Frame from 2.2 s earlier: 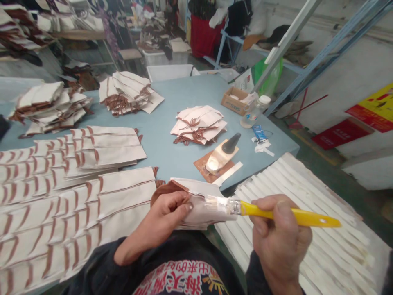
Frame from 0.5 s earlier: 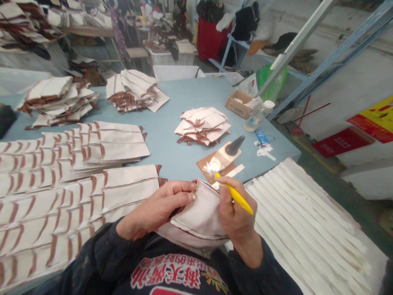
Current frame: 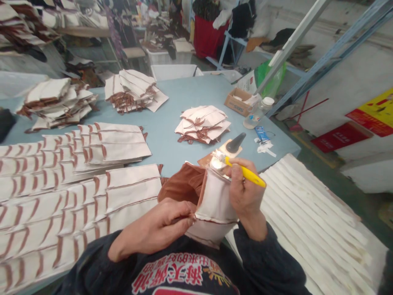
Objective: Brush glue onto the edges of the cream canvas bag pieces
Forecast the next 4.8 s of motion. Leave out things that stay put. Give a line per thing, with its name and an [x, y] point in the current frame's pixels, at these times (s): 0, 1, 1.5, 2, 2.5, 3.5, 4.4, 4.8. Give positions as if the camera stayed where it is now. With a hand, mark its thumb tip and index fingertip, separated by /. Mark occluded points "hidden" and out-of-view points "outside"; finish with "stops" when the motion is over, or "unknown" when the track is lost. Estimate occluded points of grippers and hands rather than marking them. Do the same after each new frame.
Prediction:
yellow-handled glue brush: [238, 169] [258, 188] [271, 201] [255, 200] [273, 202] [253, 173] [253, 210] [259, 221]
cream canvas bag piece with brown lining: [206, 203] [199, 197] [203, 200] [208, 212] [210, 208] [212, 203] [208, 193] [201, 190]
left hand: [196, 218]/[191, 234] [188, 209]/[191, 223] [201, 199]/[192, 210] [204, 202]/[202, 207] [202, 198]/[198, 203] [198, 198]/[196, 205] [188, 208]/[190, 225] [191, 204]/[190, 221]

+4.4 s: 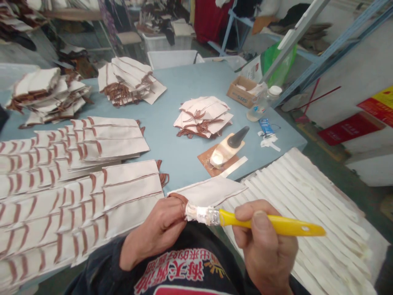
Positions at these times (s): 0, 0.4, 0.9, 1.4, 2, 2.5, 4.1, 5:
yellow-handled glue brush: [255, 221] [262, 233] [253, 226] [279, 211] [261, 204] [256, 211] [324, 249] [298, 256]
cream canvas bag piece with brown lining: [206, 195] [199, 192] [197, 191] [209, 205] [212, 209] [210, 211] [194, 192] [198, 197]
left hand: [184, 212]/[185, 231] [188, 207]/[186, 226] [190, 205]/[187, 222] [205, 204]/[205, 209] [204, 199]/[210, 200] [202, 199]/[200, 203] [188, 221]/[191, 237] [192, 213]/[195, 215]
right hand: [255, 202]/[234, 217] [251, 223]/[232, 228] [243, 216]/[228, 219] [271, 200]/[252, 207] [247, 200]/[236, 201] [248, 202]/[233, 201] [301, 227]/[272, 227] [290, 246]/[263, 248]

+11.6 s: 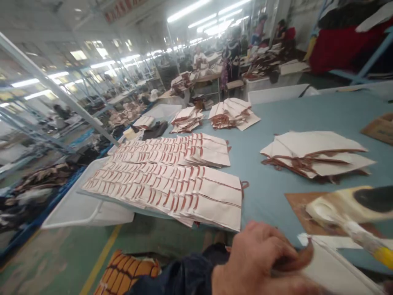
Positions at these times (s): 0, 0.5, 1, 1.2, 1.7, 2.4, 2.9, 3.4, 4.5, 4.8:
cream canvas bag piece with brown lining: [335, 270] [351, 284] [371, 274] [376, 280] [355, 258] [347, 263] [363, 289] [368, 280] [377, 291] [379, 282]
left hand: outside/[294, 273] outside [366, 294]/outside [353, 284]/outside [326, 271]/[327, 291] [326, 273]/[320, 283] [341, 289]/outside [344, 274]/[342, 290] [351, 263]/[327, 259] [346, 258]/[324, 256]

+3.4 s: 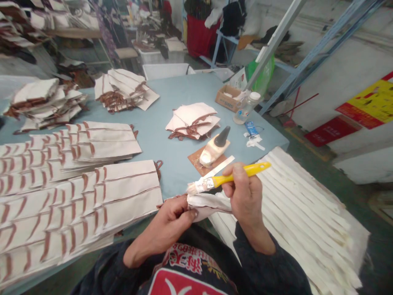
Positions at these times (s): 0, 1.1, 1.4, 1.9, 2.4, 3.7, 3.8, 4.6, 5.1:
yellow-handled glue brush: [229, 177] [265, 213] [252, 197] [248, 180] [254, 234] [216, 157] [215, 157] [218, 161] [213, 167]
cream canvas bag piece with brown lining: [208, 205] [208, 211] [206, 208] [200, 192] [208, 231] [188, 207] [187, 207] [183, 204] [183, 208]
left hand: [198, 212]/[199, 223] [196, 204]/[191, 208] [193, 204]/[189, 207] [187, 162]/[197, 183] [176, 190]/[176, 224] [179, 195]/[180, 204] [178, 195]/[180, 202] [172, 195]/[169, 208] [165, 203]/[167, 205]
right hand: [239, 162]/[224, 178] [247, 202]/[231, 203] [236, 188]/[226, 184] [242, 174]/[230, 167] [243, 256]/[247, 251] [214, 154]/[214, 159] [212, 155]/[213, 159] [215, 160]/[217, 161] [211, 166]/[208, 164]

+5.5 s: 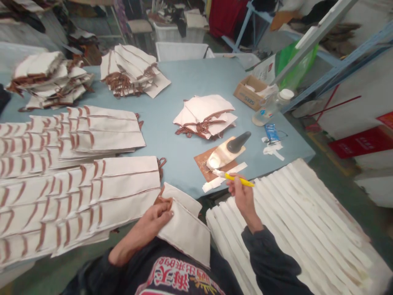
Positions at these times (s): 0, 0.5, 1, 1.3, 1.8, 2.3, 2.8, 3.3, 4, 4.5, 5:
yellow-handled glue brush: [233, 178] [254, 224] [251, 243] [241, 248] [277, 260] [253, 256] [236, 200] [238, 190] [250, 223] [230, 226] [257, 234]
cream canvas bag piece with brown lining: [184, 225] [200, 217] [192, 238] [188, 237] [180, 196] [183, 201] [191, 204] [190, 236] [182, 210] [184, 219] [175, 190]
left hand: [179, 213]/[176, 219] [186, 226]/[182, 222] [176, 233]/[167, 230] [173, 232]/[164, 228] [174, 221]/[174, 240] [178, 221]/[182, 233] [179, 226]/[178, 249] [180, 265]/[187, 249] [177, 214]/[178, 217] [171, 217]/[176, 217] [166, 216]/[158, 236]
right hand: [236, 177]/[229, 176] [263, 213]/[244, 218] [256, 244]/[229, 231] [241, 249]/[217, 235] [269, 243]/[241, 244] [252, 239]/[229, 245] [239, 205]/[229, 194] [232, 192]/[225, 183] [245, 212]/[227, 219] [222, 225]/[209, 223] [253, 222]/[230, 228]

